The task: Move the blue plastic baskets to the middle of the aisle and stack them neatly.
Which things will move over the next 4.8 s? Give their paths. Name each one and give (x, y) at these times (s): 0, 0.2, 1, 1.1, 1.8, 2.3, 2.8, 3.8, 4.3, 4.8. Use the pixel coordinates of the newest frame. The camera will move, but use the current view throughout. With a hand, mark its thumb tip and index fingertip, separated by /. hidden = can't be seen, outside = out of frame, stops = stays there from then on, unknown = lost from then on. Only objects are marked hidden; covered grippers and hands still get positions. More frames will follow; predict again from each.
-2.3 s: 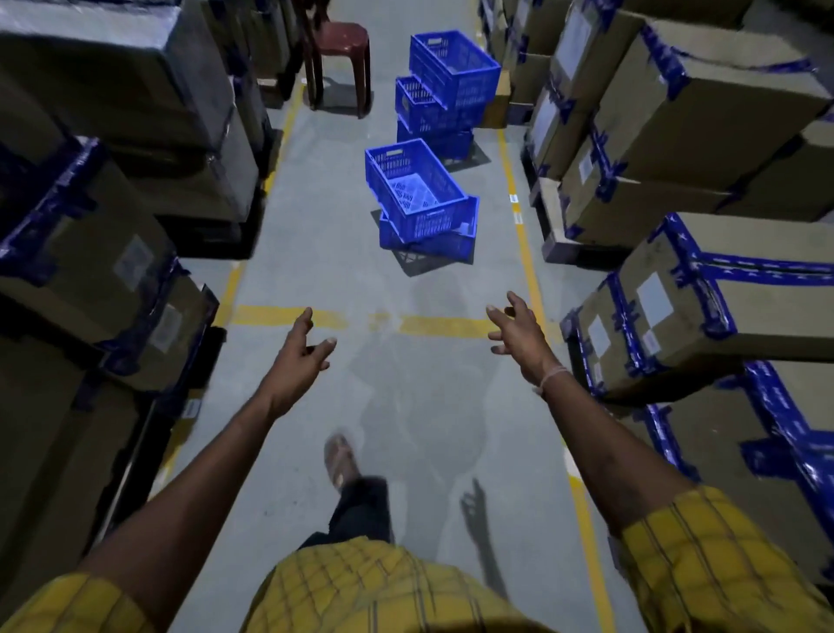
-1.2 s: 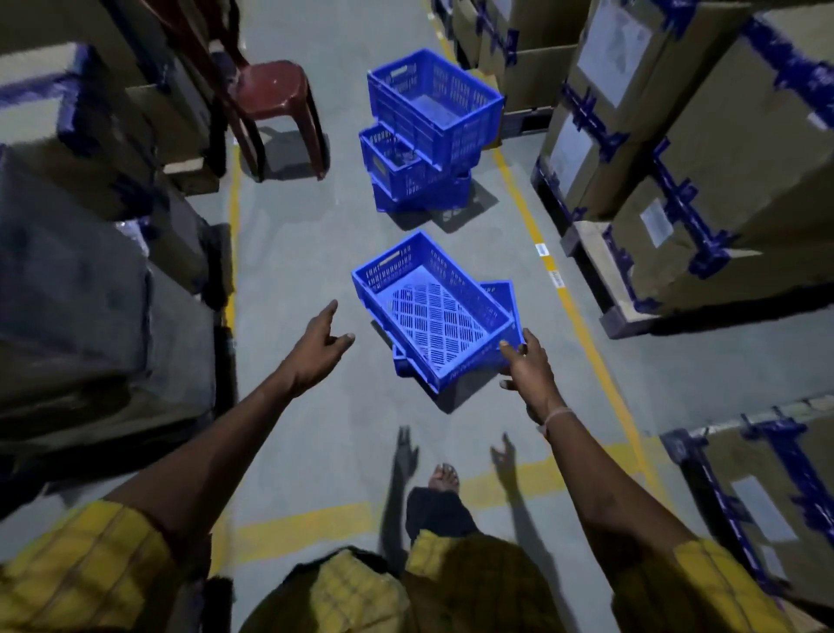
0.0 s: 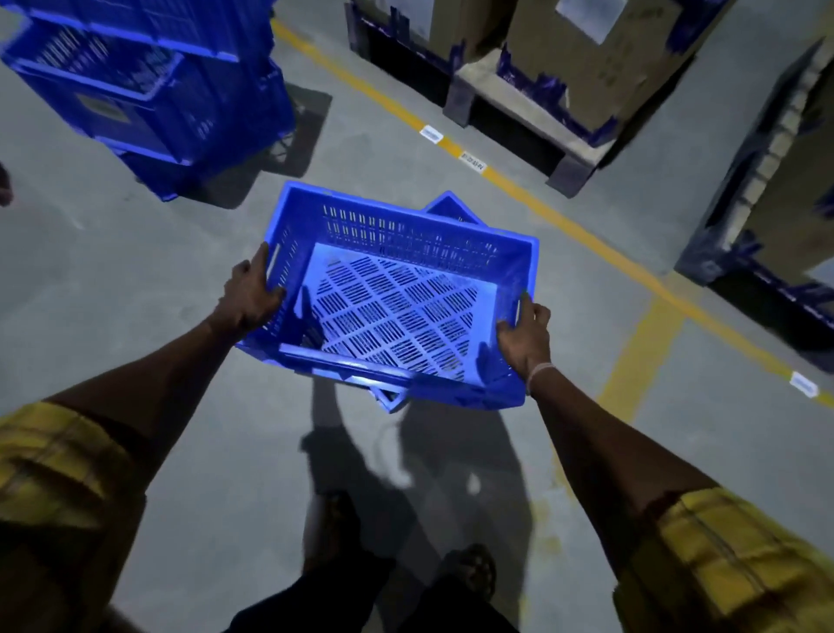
blue plastic basket: (395, 300) (395, 301) (541, 213) (610, 195) outside outside hidden hidden hidden hidden
left hand: (283, 287)/(262, 251) (273, 281)/(266, 236) (304, 13)/outside outside outside unknown
right hand: (502, 321)/(523, 293) (507, 332)/(521, 293) outside outside unknown

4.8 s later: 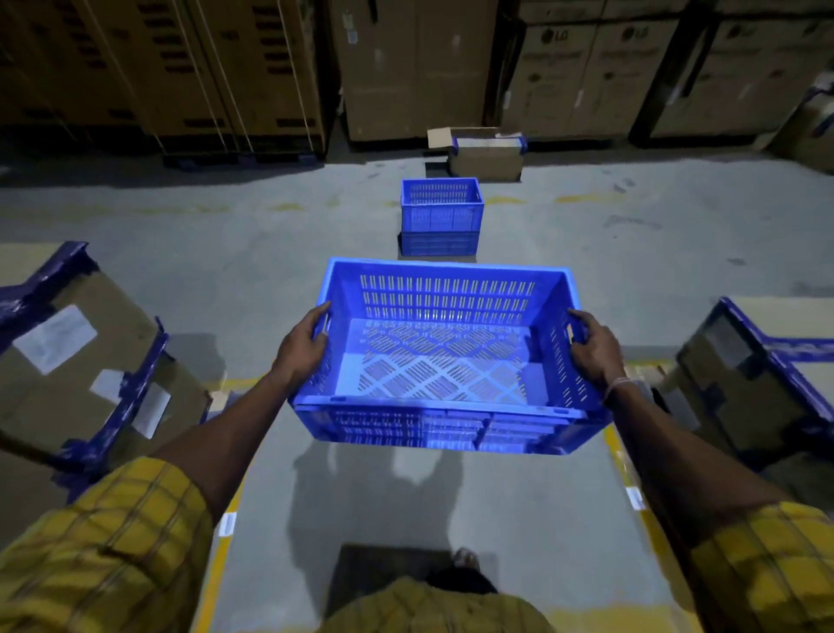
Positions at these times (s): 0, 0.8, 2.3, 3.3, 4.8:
blue plastic basket: (448, 356) (445, 210) (443, 164) (444, 177) (440, 180)
left hand: (321, 337)/(327, 305) (370, 186)/(370, 172) (404, 145)/(404, 139) (406, 160)/(404, 155) (420, 117)/(408, 117)
right hand: (575, 348)/(570, 319) (516, 178)/(517, 166) (481, 143)/(483, 141) (482, 167)/(485, 153) (461, 111)/(469, 110)

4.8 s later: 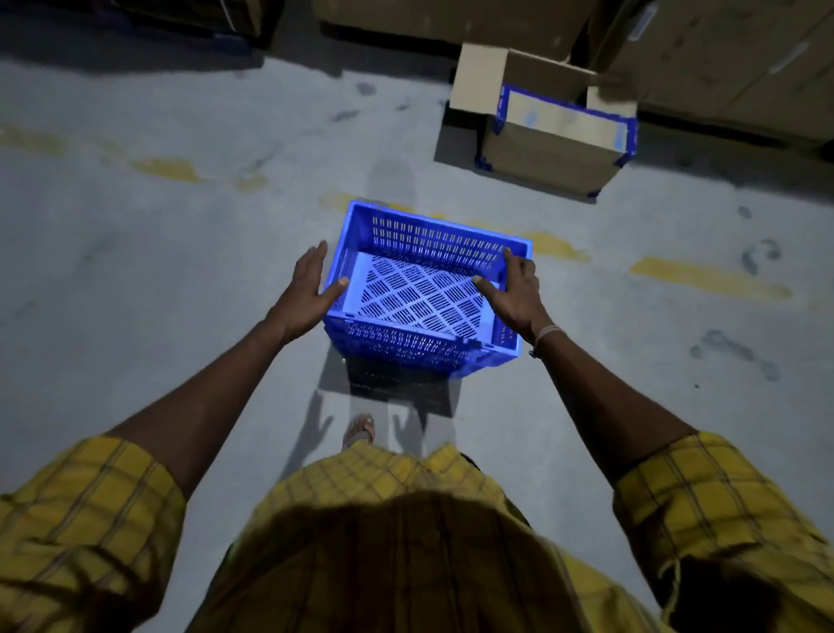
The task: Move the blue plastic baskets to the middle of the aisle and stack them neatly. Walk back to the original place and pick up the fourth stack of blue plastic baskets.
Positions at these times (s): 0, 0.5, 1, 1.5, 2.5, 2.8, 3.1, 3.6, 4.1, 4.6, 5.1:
left hand: (346, 278)/(322, 244) (302, 344)/(254, 311) (113, 588)/(12, 589) outside unknown
right hand: (477, 279)/(508, 253) (428, 267)/(443, 220) (262, 371)/(267, 297) outside unknown

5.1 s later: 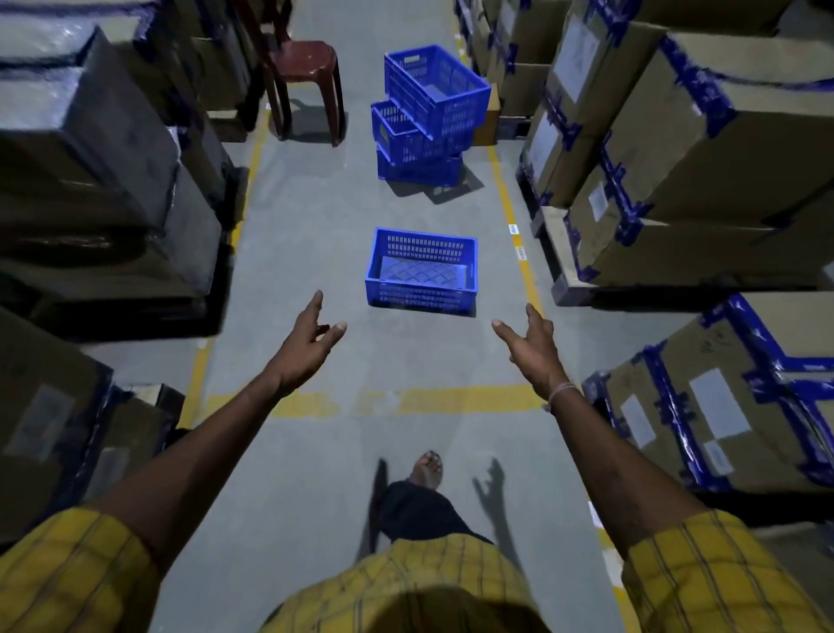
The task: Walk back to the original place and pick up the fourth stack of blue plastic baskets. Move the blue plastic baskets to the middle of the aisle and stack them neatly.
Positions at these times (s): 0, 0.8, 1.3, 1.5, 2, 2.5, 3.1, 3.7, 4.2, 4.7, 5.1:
blue plastic basket: (422, 271) (422, 271) (422, 271) (422, 271) (420, 269) (431, 241) (452, 177) (469, 175) (486, 209) (509, 271) (496, 338)
left hand: (344, 325)/(319, 291) (383, 186)/(367, 173) (388, 205)/(377, 194) (394, 216)/(382, 212) (382, 253)/(378, 239) (380, 220)/(383, 206) (386, 139)/(392, 126) (405, 114)/(421, 97) (434, 126)/(459, 110) (494, 152)/(526, 155) (538, 215)/(576, 222)
right hand: (495, 319)/(527, 304) (470, 184)/(493, 183) (458, 210)/(476, 205) (458, 234)/(472, 227) (466, 267)/(472, 254) (485, 237)/(488, 224) (521, 173)/(528, 156) (542, 184)/(559, 178) (554, 257)/(580, 242) (518, 337)/(565, 349) (424, 415)/(474, 458)

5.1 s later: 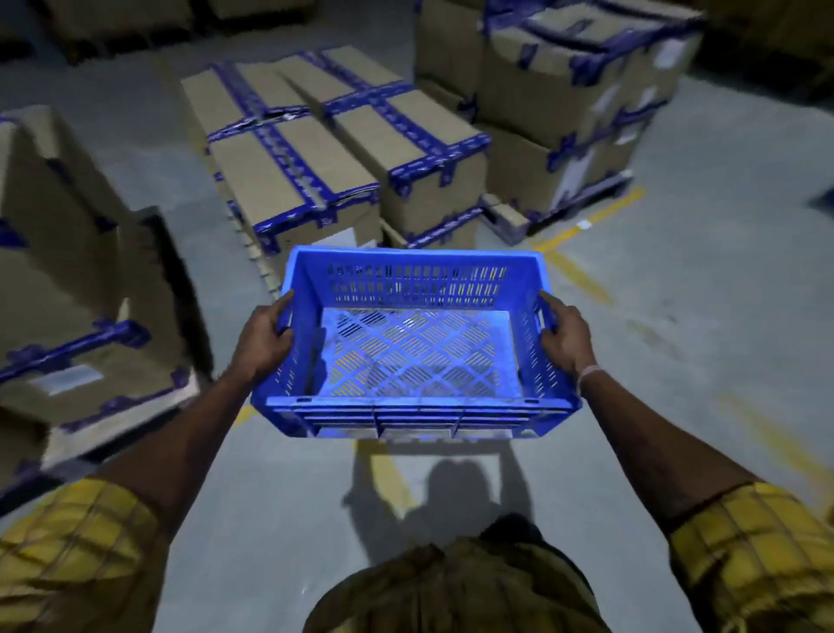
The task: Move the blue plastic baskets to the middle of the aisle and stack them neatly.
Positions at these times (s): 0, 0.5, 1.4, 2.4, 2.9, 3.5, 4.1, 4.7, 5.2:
blue plastic basket: (416, 346) (570, 324) (774, 234) outside outside outside outside outside outside
left hand: (288, 330)/(291, 295) (455, 277)/(465, 248) (682, 175)/(701, 158) outside outside outside outside outside outside
right hand: (549, 332)/(544, 299) (715, 351)/(720, 319) outside outside outside outside outside outside outside

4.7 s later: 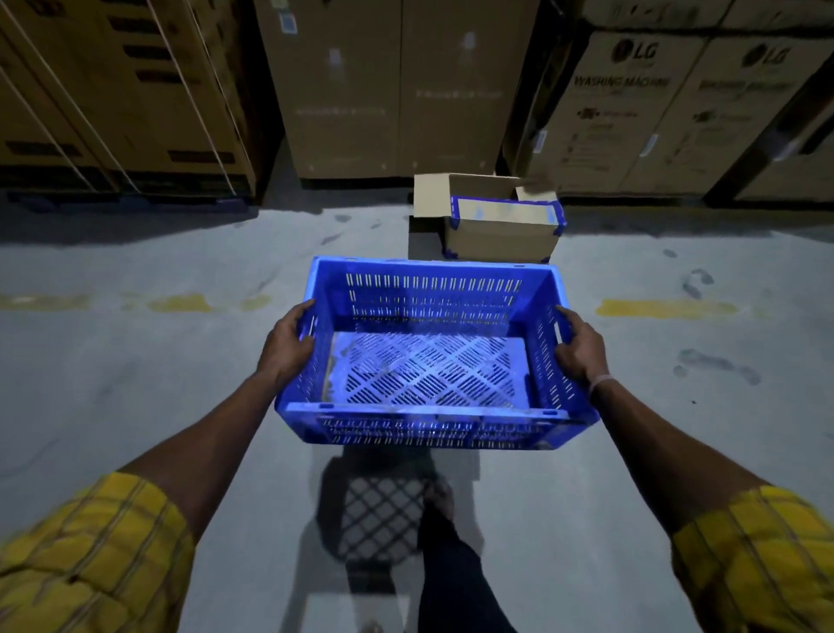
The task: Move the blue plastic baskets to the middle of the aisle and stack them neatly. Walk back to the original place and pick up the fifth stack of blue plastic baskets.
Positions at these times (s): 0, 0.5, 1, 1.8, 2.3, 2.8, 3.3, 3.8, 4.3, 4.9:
blue plastic basket: (434, 355) (444, 311) (439, 312) (436, 312) stops
left hand: (306, 338)/(311, 303) (356, 300)/(359, 275) (353, 299)/(357, 275) (360, 306)/(353, 280) (394, 322)/(378, 301) (378, 322)/(356, 296) (377, 317)/(350, 293) (375, 311)/(349, 283) (374, 321)/(349, 286) (312, 370)/(263, 346)
right hand: (563, 349)/(560, 313) (535, 293)/(534, 271) (527, 299)/(528, 273) (516, 309)/(532, 274) (524, 323)/(537, 291) (520, 322)/(533, 288) (517, 318)/(532, 286) (488, 309)/(522, 283) (474, 317)/(514, 306) (422, 304)/(433, 288)

